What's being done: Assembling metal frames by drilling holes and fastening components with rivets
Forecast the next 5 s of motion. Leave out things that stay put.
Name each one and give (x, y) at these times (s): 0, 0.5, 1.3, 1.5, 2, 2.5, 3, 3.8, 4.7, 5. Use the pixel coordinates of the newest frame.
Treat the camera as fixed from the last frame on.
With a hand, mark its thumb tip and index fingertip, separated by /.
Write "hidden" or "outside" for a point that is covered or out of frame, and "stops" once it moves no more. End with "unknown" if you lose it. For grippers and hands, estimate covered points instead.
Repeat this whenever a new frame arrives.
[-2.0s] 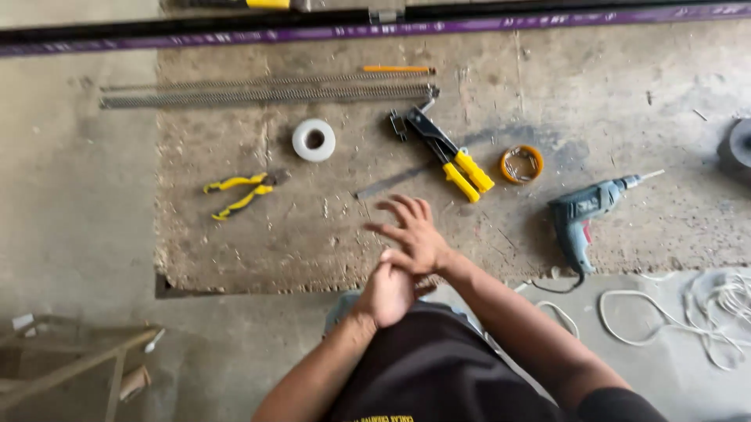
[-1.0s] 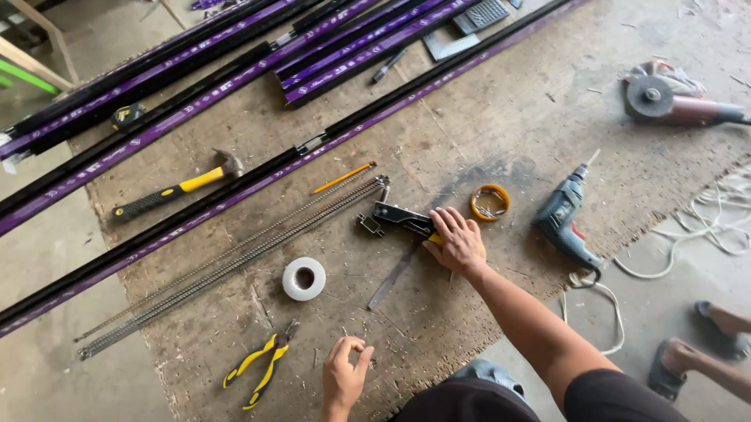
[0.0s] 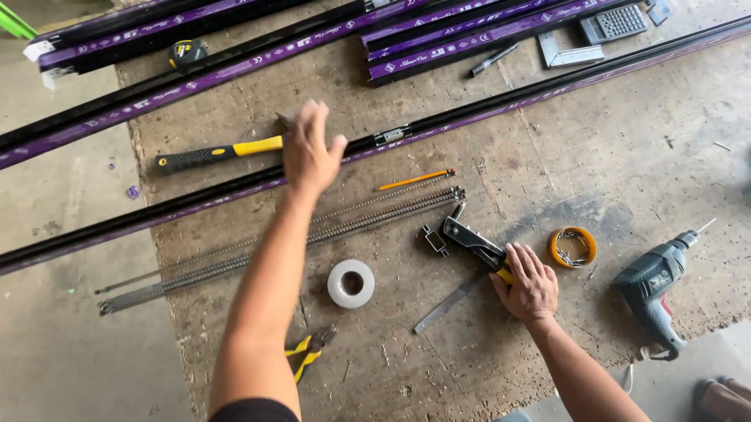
long black and purple rail with latch: (352, 18) (352, 18) (385, 11) (384, 13) (66, 125) stops
left hand: (341, 137)/(325, 105) (297, 42)/outside (304, 46)/(299, 46) (300, 60)/(290, 22) (358, 78)/(337, 31) (504, 398)/(504, 395) outside outside outside/(9, 419) outside
right hand: (491, 274)/(507, 245) (491, 271)/(506, 242) (493, 269)/(508, 241) (493, 269)/(508, 241) (495, 271)/(510, 244) (495, 273)/(512, 247) (494, 278)/(510, 247) outside/(329, 402) (286, 383)/(290, 368) (164, 385)/(171, 383)

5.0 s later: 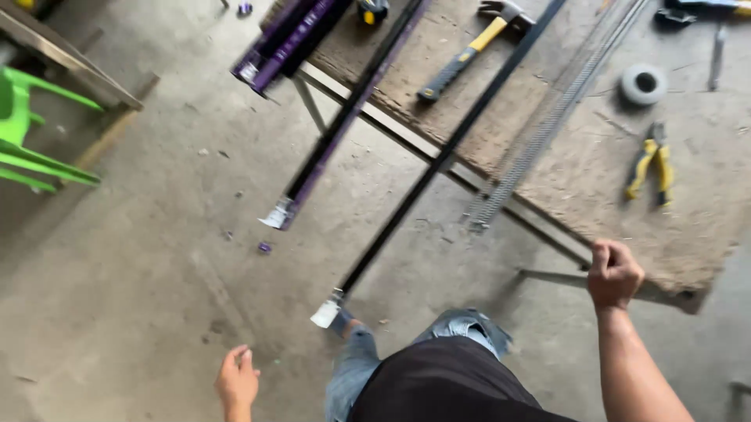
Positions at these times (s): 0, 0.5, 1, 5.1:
wide black and purple metal rail: (299, 41) (299, 41) (374, 12) (733, 286)
narrow black and purple metal rail: (282, 32) (282, 32) outside (717, 278)
left hand: (247, 353)/(247, 349) (235, 115)/(218, 101) (284, 44)/(293, 68) outside
right hand: (604, 244)/(598, 245) (427, 285)/(431, 281) (460, 304)/(468, 302) unknown

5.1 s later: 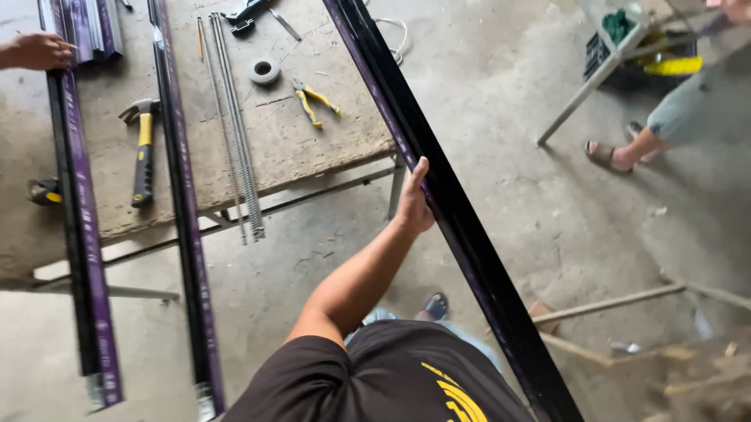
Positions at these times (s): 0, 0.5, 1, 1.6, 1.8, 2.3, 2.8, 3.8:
wide black and purple metal rail: (405, 117) (379, 9) outside outside outside outside outside outside
narrow black and purple metal rail: (395, 122) (374, 15) outside outside outside outside outside outside
left hand: (420, 159)/(435, 168) (415, 49)/(430, 61) outside outside outside (372, 17)/(365, 35) (346, 52)/(347, 73) (352, 44)/(317, 45)

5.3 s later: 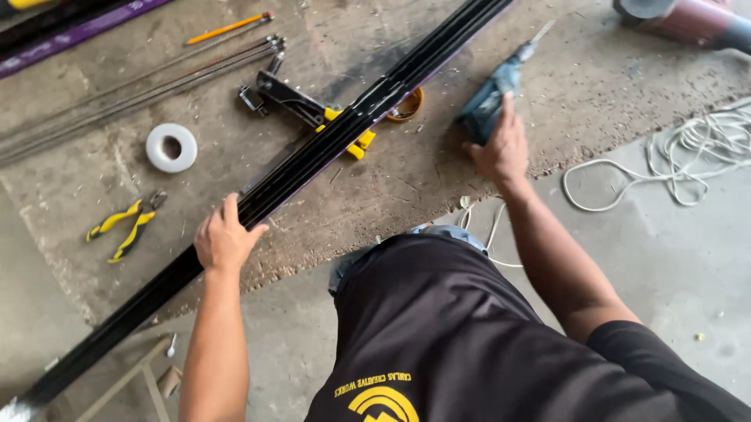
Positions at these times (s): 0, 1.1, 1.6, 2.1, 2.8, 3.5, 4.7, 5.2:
wide black and purple metal rail: (378, 100) (347, 117) (318, 248) (258, 252) (208, 241) (214, 268) (128, 267) (120, 271)
narrow black and purple metal rail: (374, 94) (340, 114) (316, 242) (263, 243) (218, 240) (228, 267) (137, 268) (126, 273)
blue-grey electric drill: (490, 103) (473, 139) stops
yellow-handled pliers: (129, 223) (129, 223) (129, 223) (129, 223) (129, 223) (108, 206) (167, 144) (167, 144)
left hand: (262, 231)/(232, 196) (214, 254)/(178, 239) (159, 289)/(140, 262) (117, 280)/(96, 257) (34, 255)/(17, 234) (110, 226)/(118, 224) (220, 269)/(202, 253) (167, 281)/(118, 267)

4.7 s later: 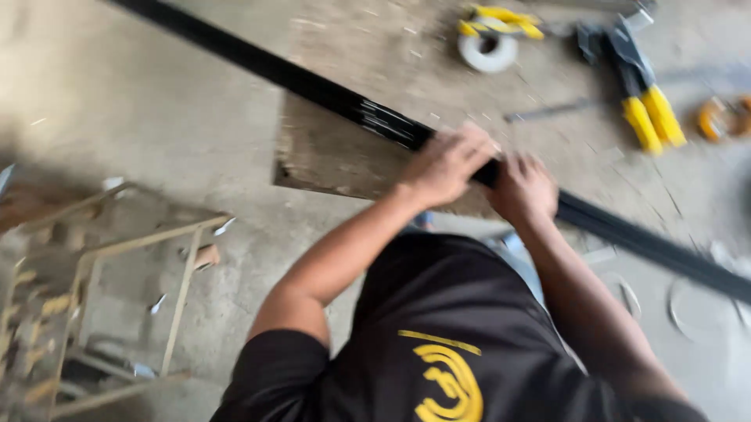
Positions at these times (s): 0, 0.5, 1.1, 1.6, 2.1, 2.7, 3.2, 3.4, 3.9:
wide black and purple metal rail: (390, 123) (394, 121) (406, 100) (477, 66) (482, 60) (477, 55) (477, 60) (505, 36) outside
narrow black and purple metal rail: (387, 129) (389, 127) (405, 108) (474, 77) (482, 76) (478, 188) (457, 209) (453, 204) (421, 170)
left hand: (475, 175)/(495, 149) (414, 156)/(405, 115) (320, 105)/(314, 73) (380, 91)/(371, 49) (383, 90)/(369, 76) (376, 178)/(372, 159) (363, 79)/(361, 40) (378, 42)/(369, 19) outside
right hand: (492, 186)/(506, 160) (513, 182)/(517, 148) (601, 131)/(599, 115) (657, 58)/(651, 50) (632, 80)/(656, 64) (653, 226)/(662, 217) (604, 252)/(604, 242) (595, 248)/(601, 236) (553, 210)/(558, 204)

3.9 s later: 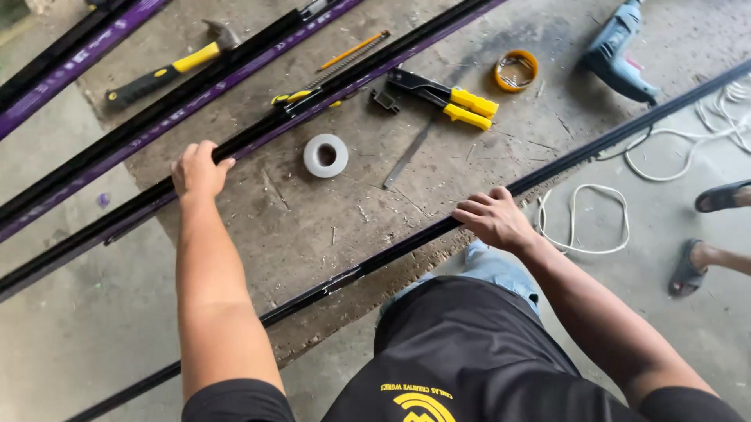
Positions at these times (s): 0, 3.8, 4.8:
wide black and purple metal rail: (307, 103) (412, 88) (412, 88)
narrow black and purple metal rail: (340, 280) (357, 239) (385, 227)
blue-grey electric drill: (615, 53) (615, 53) (588, 48)
left hand: (230, 162)/(215, 149) (427, 248)/(421, 223) (481, 172)/(464, 161)

